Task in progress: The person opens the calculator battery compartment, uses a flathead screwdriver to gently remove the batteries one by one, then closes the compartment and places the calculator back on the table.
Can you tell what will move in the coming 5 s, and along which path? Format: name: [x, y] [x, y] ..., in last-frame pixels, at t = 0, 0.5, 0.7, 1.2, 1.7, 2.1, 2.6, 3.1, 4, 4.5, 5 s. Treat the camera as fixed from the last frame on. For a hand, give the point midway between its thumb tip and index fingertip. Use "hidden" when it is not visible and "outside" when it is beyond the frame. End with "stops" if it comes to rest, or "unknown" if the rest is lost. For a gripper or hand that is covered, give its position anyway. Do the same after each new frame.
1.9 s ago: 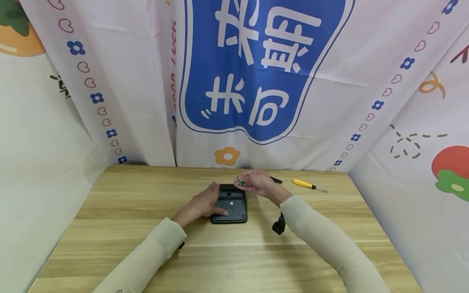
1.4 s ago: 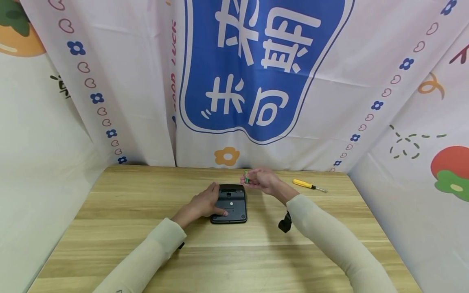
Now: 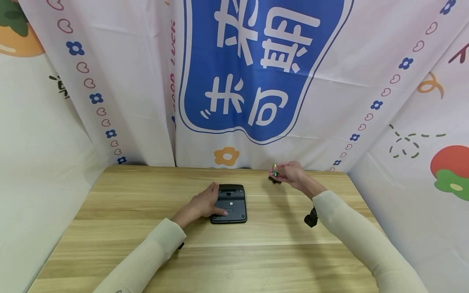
green battery: [275, 171] [288, 167] [291, 166] [299, 165] [308, 166] [311, 167] [318, 170] [321, 174] [320, 182] stops
right hand: [267, 167] [279, 164] [283, 163] [291, 162] [300, 164] [302, 165] [312, 170] [315, 175] [315, 182] stops

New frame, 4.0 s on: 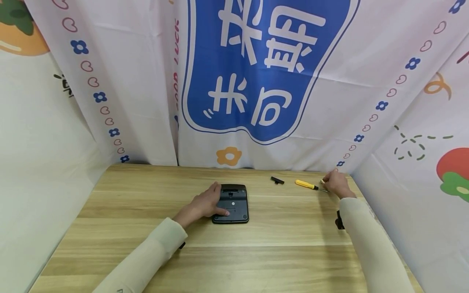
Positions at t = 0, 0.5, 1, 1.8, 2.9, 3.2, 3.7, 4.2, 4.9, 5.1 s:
right hand: [318, 183] [317, 184] [316, 184] [316, 182] [298, 171] [292, 171] [281, 173] [276, 176] [271, 179] [270, 180]

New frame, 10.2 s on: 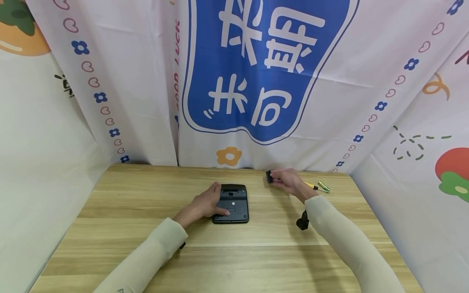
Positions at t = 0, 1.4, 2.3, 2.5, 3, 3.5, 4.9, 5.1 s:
black battery cover: [270, 177] [252, 181] [244, 184] [242, 185] [237, 187] [233, 188] [228, 188] [228, 188]
right hand: [264, 173] [246, 177] [238, 181] [236, 183] [230, 185] [226, 188] [220, 191] [221, 192]

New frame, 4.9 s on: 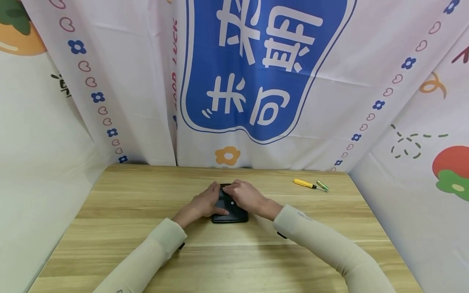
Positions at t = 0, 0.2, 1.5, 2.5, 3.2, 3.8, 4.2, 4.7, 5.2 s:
left hand: [217, 197] [217, 197] [218, 197] [218, 196] [227, 208] [226, 214] stops
right hand: [219, 191] [220, 192] [221, 189] [222, 188] [233, 181] [232, 183] [230, 185] [232, 186] [234, 185]

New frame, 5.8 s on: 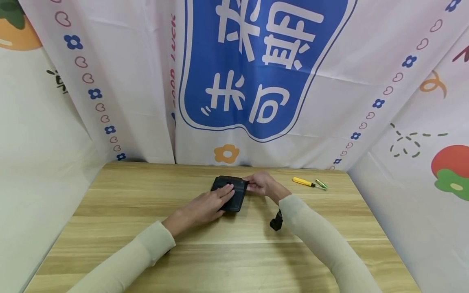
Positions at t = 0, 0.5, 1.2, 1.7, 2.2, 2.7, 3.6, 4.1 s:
black calculator: [229, 194] [229, 189] [229, 179] [232, 170] [233, 168] [229, 175] [234, 188] [232, 192]
left hand: [223, 202] [222, 195] [218, 184] [218, 175] [218, 172] [215, 176] [218, 192] [215, 201]
right hand: [236, 179] [238, 176] [238, 169] [238, 161] [237, 162] [236, 161] [229, 169] [222, 172]

